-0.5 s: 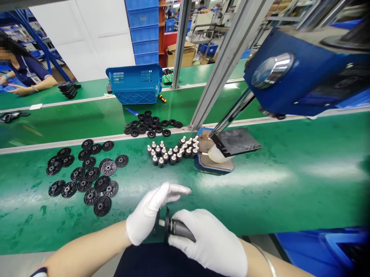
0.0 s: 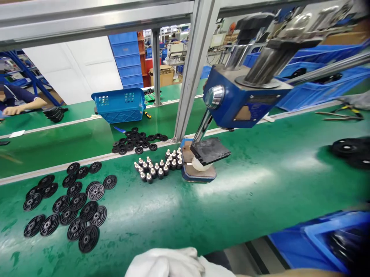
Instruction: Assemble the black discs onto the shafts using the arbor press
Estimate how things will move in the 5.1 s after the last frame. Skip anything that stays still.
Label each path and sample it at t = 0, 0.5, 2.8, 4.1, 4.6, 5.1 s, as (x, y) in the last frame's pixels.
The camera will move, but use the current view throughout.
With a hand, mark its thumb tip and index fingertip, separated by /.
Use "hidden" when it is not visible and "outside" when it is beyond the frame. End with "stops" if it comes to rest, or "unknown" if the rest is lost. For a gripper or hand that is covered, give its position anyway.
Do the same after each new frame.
black shaft with large disc: (168, 257) (177, 268) (215, 146) (208, 205) (308, 148) (305, 147)
right hand: (167, 274)/outside (176, 274)/(173, 252) (352, 188)/(365, 155) (208, 190)/(207, 201) (309, 149)/(305, 151) (273, 169)/(264, 171)

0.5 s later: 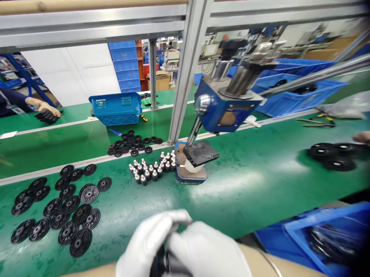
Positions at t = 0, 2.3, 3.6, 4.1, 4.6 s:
black shaft with large disc: (166, 262) (203, 150) (198, 206) (288, 153) (285, 151)
left hand: (171, 227)/(186, 221) (210, 154)/(204, 152) (190, 215)/(183, 191) unknown
right hand: (166, 271)/(164, 250) (309, 184)/(319, 157) (200, 192)/(199, 202) (289, 154)/(286, 155) (258, 172)/(251, 174)

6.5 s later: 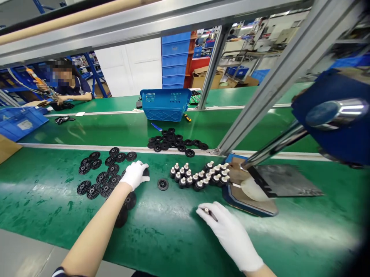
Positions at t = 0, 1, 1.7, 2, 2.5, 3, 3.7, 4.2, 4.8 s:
black shaft with white tip: (209, 212) (199, 226) (194, 233) (196, 234) (203, 234) (202, 227) (201, 219) (202, 230) (192, 225)
large black disc: (145, 172) (176, 204) (183, 207) (188, 206) (195, 225) (197, 223) (201, 221) (193, 223) (182, 215)
small black disc: (163, 184) (163, 184) (163, 184) (163, 184) (163, 184) (163, 184) (166, 185) (156, 185) (172, 198)
left hand: (148, 178)/(148, 166) (171, 192)/(180, 190) (178, 198)/(185, 191) (184, 206)/(188, 195) (203, 256)/(204, 213) (210, 264)/(218, 226) (173, 190)/(173, 182) (155, 179)/(165, 179) (168, 190)/(185, 192)
right hand: (207, 211)/(199, 212) (189, 227)/(190, 224) (197, 224)/(189, 235) (200, 224)/(190, 235) (198, 232)/(188, 232) (190, 229)/(180, 225) (194, 229)/(195, 229) (194, 234)/(192, 234) (184, 226)/(184, 226)

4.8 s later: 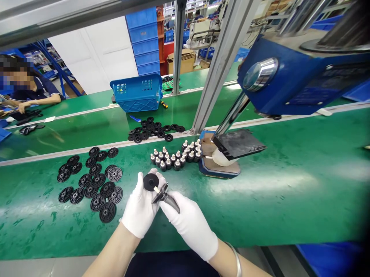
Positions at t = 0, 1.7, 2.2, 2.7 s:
large black disc: (160, 193) (191, 226) (191, 225) (188, 218)
small black disc: (151, 182) (185, 227) (185, 225) (178, 219)
left hand: (143, 174)/(159, 173) (203, 242)/(206, 213) (198, 236)/(199, 213) (192, 228)/(189, 206)
right hand: (161, 202)/(162, 203) (176, 211)/(172, 207) unknown

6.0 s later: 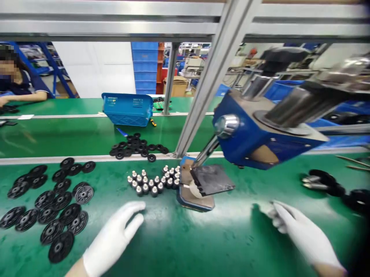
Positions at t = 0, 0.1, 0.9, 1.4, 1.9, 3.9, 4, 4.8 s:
bunch of small black discs: (136, 147) (136, 147) (132, 142) (135, 146) (128, 164) (131, 156) (131, 156) (124, 172)
left hand: (141, 216)/(146, 207) (125, 181)/(129, 172) (127, 146)/(124, 141) (132, 154)/(130, 146) (122, 174)/(126, 167) (131, 149)/(128, 136) (130, 149)/(128, 137) (116, 149)/(118, 142)

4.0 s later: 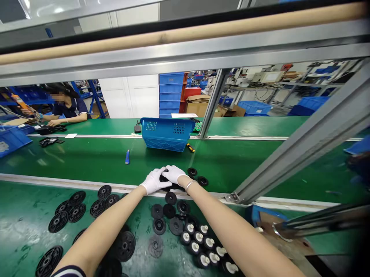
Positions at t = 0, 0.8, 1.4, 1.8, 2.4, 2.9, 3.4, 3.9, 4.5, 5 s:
bunch of small black discs: (169, 192) (167, 219) (167, 209) (166, 215) (161, 224) stops
yellow and black screwdriver: (190, 148) (190, 148) (190, 148) (190, 148) (190, 148) (190, 148) (189, 146) hidden hidden (116, 147)
blue utility knife: (127, 157) (127, 157) (127, 157) (127, 157) (127, 157) (127, 157) (127, 157) (127, 157) (126, 156) (113, 149)
left hand: (170, 184)/(165, 167) (157, 185)/(156, 174) (175, 205)/(176, 192) (168, 210)/(170, 211) (159, 186)/(159, 180) (168, 192)/(169, 183) (169, 185)/(171, 180) (154, 177)/(152, 171) (141, 171)/(135, 158) (124, 153)/(121, 149)
right hand: (163, 175)/(164, 172) (186, 169)/(191, 165) (176, 181)/(179, 178) (167, 187)/(168, 186) (161, 183)/(162, 180) (173, 174)/(174, 175) (187, 154)/(189, 151) (186, 171)/(188, 169) (132, 169)/(133, 166) (151, 172)/(151, 172)

